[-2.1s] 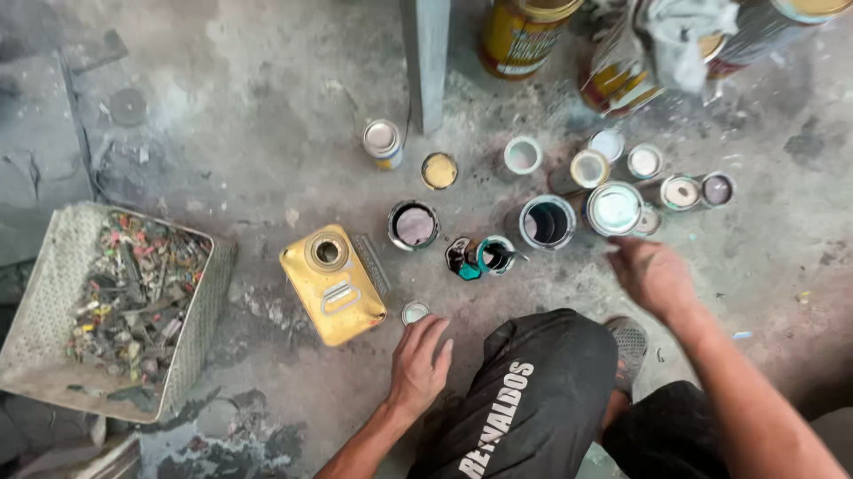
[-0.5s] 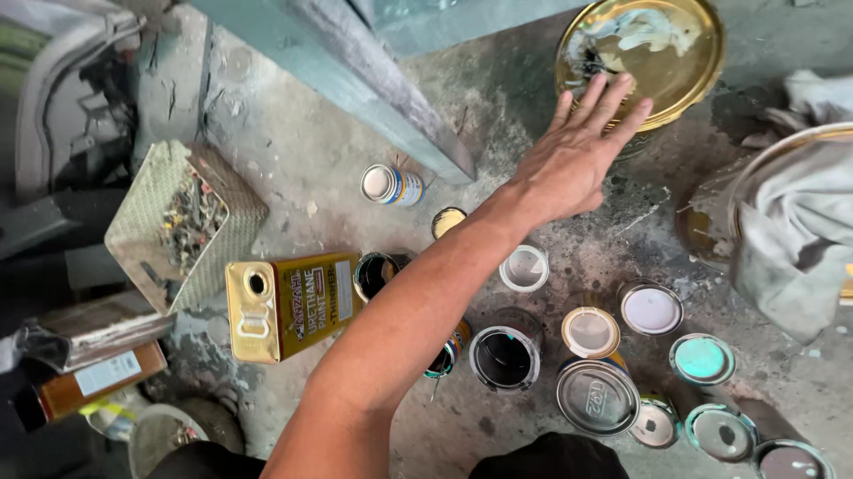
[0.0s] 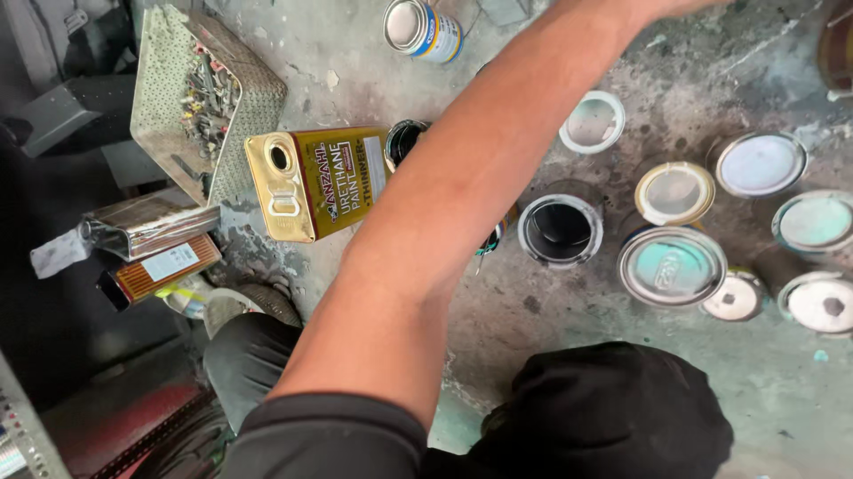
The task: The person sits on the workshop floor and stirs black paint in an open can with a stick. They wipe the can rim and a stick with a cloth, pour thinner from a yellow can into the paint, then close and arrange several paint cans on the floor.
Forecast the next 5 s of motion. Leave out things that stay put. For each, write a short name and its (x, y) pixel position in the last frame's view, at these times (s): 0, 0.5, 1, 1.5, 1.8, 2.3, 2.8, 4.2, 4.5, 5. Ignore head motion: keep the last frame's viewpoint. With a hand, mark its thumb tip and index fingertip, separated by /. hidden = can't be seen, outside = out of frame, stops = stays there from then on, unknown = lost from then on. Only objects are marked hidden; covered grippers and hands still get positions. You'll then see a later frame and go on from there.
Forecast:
grey cloth rag: (750, 229) (602, 319) (498, 375) (388, 366) (381, 370) (428, 342) (386, 329) (410, 337) (453, 246) (510, 250)
wide black paint can: (404, 142) (404, 142) (474, 131) (458, 129) (432, 195) (377, 287) (323, 295) (328, 317) (312, 305) (357, 249)

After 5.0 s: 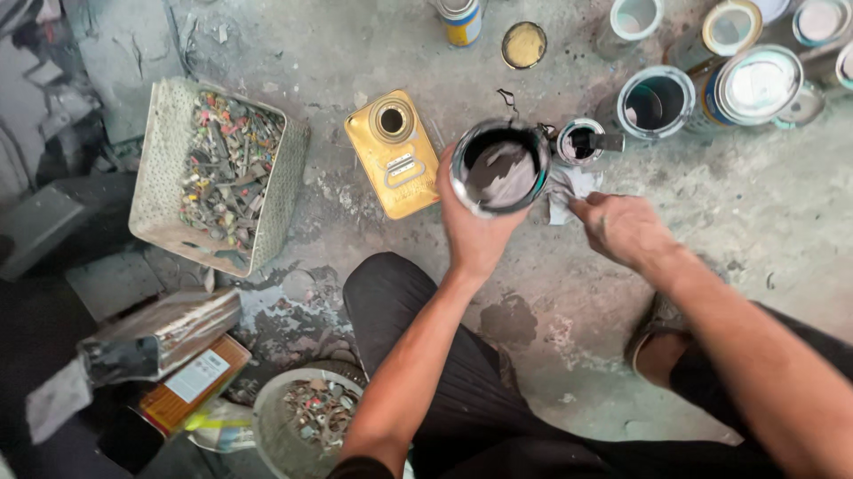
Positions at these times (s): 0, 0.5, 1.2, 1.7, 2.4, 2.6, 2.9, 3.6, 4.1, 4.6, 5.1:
grey cloth rag: (570, 190) (544, 186) (544, 186) (544, 186) (544, 186) (544, 186) (544, 186) (545, 183) (546, 176) (552, 165) (548, 167)
wide black paint can: (500, 169) (470, 83) (463, 94) stops
small paint can with blue and yellow label: (580, 142) (580, 142) (580, 142) (580, 142) (580, 142) (580, 142) (562, 146) (552, 155) (579, 115) (621, 85) (620, 78)
flat metal stirring stick: (605, 141) (605, 141) (605, 141) (605, 141) (605, 141) (605, 141) (605, 141) (527, 160) (563, 114) (620, 83) (619, 86)
left hand: (531, 197)/(457, 146) (505, 97)/(436, 82) (493, 110)/(428, 99) (496, 147)/(439, 136) (535, 198)/(498, 175) (548, 201)/(508, 178) (555, 197)/(513, 178) (526, 190)/(501, 167) (561, 197)/(516, 162) (556, 176)/(543, 142) (559, 181)/(540, 151)
right hand: (594, 222)/(576, 205) (674, 98)/(650, 78) (500, 77)/(482, 38) (538, 46)/(514, 36) (607, 153)/(567, 122) (595, 158)/(562, 117) (583, 169)/(567, 119) (576, 180)/(561, 126) (584, 148)/(601, 73) (615, 131)/(637, 48) (614, 126)/(641, 45)

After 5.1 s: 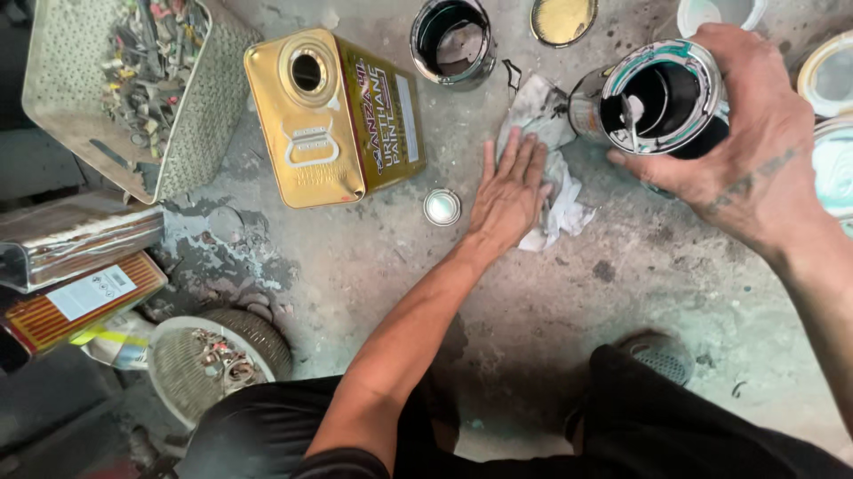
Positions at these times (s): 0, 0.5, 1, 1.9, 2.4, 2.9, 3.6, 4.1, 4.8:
grey cloth rag: (549, 166) (531, 144) (530, 141) (536, 141) (553, 125) (561, 126) (534, 129) (546, 125) (544, 141)
small paint can with blue and yellow label: (650, 100) (635, 98) (623, 103) (537, 154) (578, 161) (574, 156) (571, 154) (569, 172) (617, 110)
flat metal stirring stick: (630, 122) (624, 161) (615, 167) (480, 183) (551, 211) (514, 209) (504, 207) (505, 232) (576, 173)
left hand: (551, 191)/(541, 147) (509, 205)/(515, 188) (548, 226)/(541, 187) (496, 192)/(483, 161) (518, 165)/(518, 156) (521, 160)/(522, 157) (513, 167)/(538, 142) (519, 134)/(560, 126) (489, 161)/(491, 144)
right hand: (626, 159)/(708, 52) (609, 158)/(676, 67) (606, 156)/(663, 74) (539, 187)/(564, 115) (585, 193)/(623, 138) (574, 184)/(601, 129) (574, 188)/(592, 118) (585, 204)/(581, 133) (618, 159)/(664, 67)

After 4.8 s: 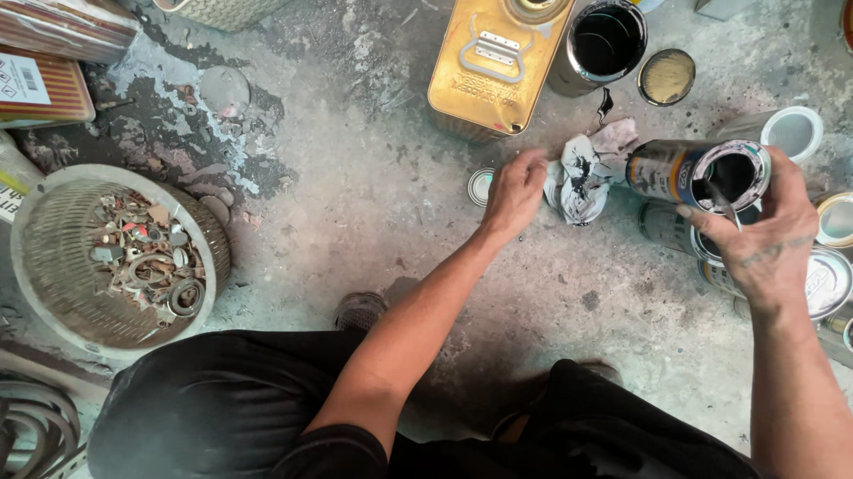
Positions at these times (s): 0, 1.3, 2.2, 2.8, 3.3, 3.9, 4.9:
grey cloth rag: (586, 173) (574, 174) (570, 184) (578, 183) (573, 185) (570, 176) (570, 176)
small paint can with blue and yellow label: (702, 174) (685, 170) (620, 172) (619, 166) (619, 166) (619, 166) (628, 152)
flat metal stirring stick: (722, 204) (714, 198) (608, 193) (628, 179) (657, 165) (668, 162) (674, 134)
left hand: (539, 166)/(542, 154) (555, 227)/(559, 211) (533, 199)/(538, 171) (554, 200)/(555, 160) (548, 202)/(549, 158) (508, 238)/(536, 218) (446, 263)/(468, 244)
right hand: (679, 212)/(751, 160) (674, 208)/(718, 156) (613, 206)/(637, 145) (632, 188)/(632, 173) (656, 173)/(661, 163) (678, 166)/(683, 169) (598, 183)/(661, 119)

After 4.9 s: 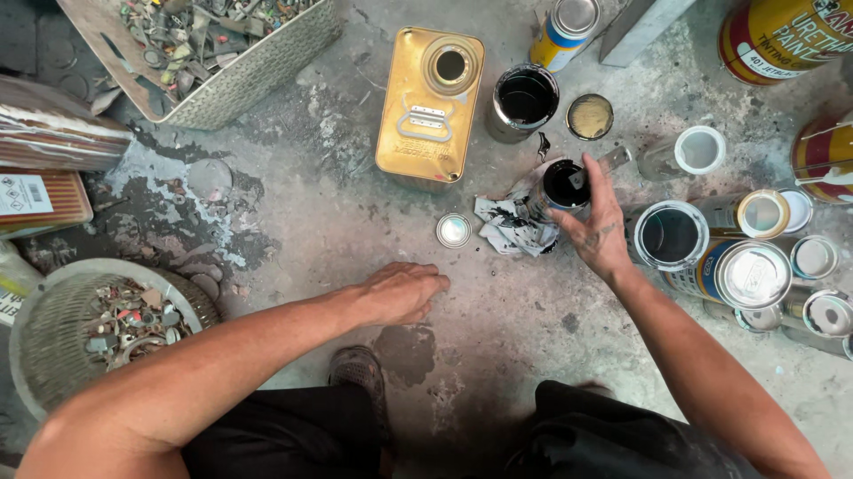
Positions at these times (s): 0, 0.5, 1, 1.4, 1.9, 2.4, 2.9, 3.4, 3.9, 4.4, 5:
small paint can with blue and yellow label: (565, 186) (599, 175) (624, 168) (628, 134) (578, 78) (574, 73) (593, 69) (558, 80) (569, 101) (569, 109) (573, 124)
flat metal stirring stick: (600, 166) (629, 143) (673, 109) (630, 63) (582, 14) (553, 20) (550, 28) (590, 12) (632, 29) (641, 41) (644, 97)
left hand: (424, 308)/(443, 288) (434, 296)/(434, 291) (445, 282)/(473, 265) (439, 298)/(445, 294) (446, 298)/(456, 293) (444, 301)/(454, 292) (446, 305)/(455, 294) (447, 304)/(456, 293) (448, 306)/(457, 296) (445, 302)/(454, 298) (440, 300)/(447, 297)
right hand: (548, 216)/(586, 155) (592, 212)/(605, 146) (604, 203)/(639, 116) (614, 179)/(652, 90) (597, 121)/(569, 33) (586, 102)/(556, 30) (584, 98)/(552, 35) (562, 115)/(569, 27) (563, 115)/(598, 34) (558, 118)/(606, 45) (564, 155)/(603, 86)

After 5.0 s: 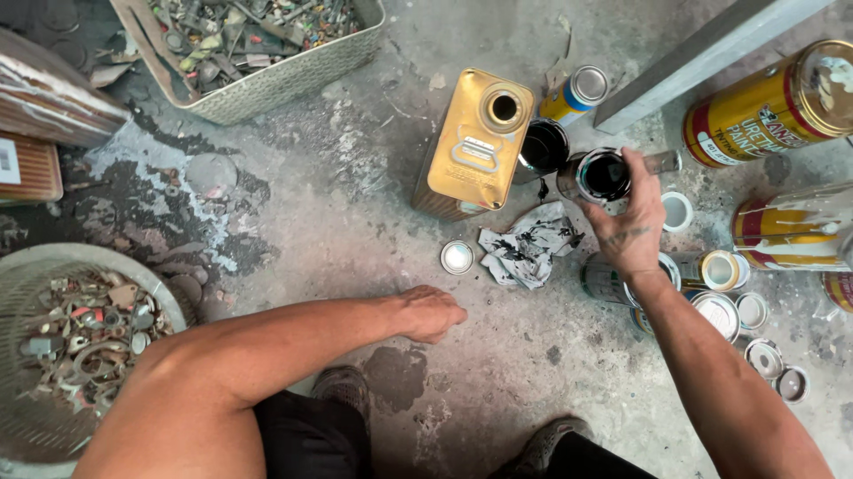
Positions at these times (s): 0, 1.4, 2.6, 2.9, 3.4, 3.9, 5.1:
wide black paint can: (541, 148) (541, 148) (541, 148) (542, 157) (540, 154) (532, 160) (642, 159)
small paint can with blue and yellow label: (596, 177) (567, 240) stops
flat metal stirring stick: (657, 164) (604, 234) (604, 234) (604, 234) (604, 234) hidden hidden
round gold can lid: (583, 172) (583, 172) (531, 142) (531, 155) (524, 157) (517, 166) (613, 157)
left hand: (437, 326)/(444, 323) (452, 300)/(462, 292) (518, 164)/(497, 141) (521, 148)/(496, 140) (528, 141)/(508, 132) (526, 163)/(503, 143) (624, 192)/(650, 110)
right hand: (580, 202)/(626, 149) (617, 314)/(599, 281) (539, 167)/(560, 134) (540, 181)/(553, 143) (540, 149)/(559, 123) (526, 163)/(558, 129) outside

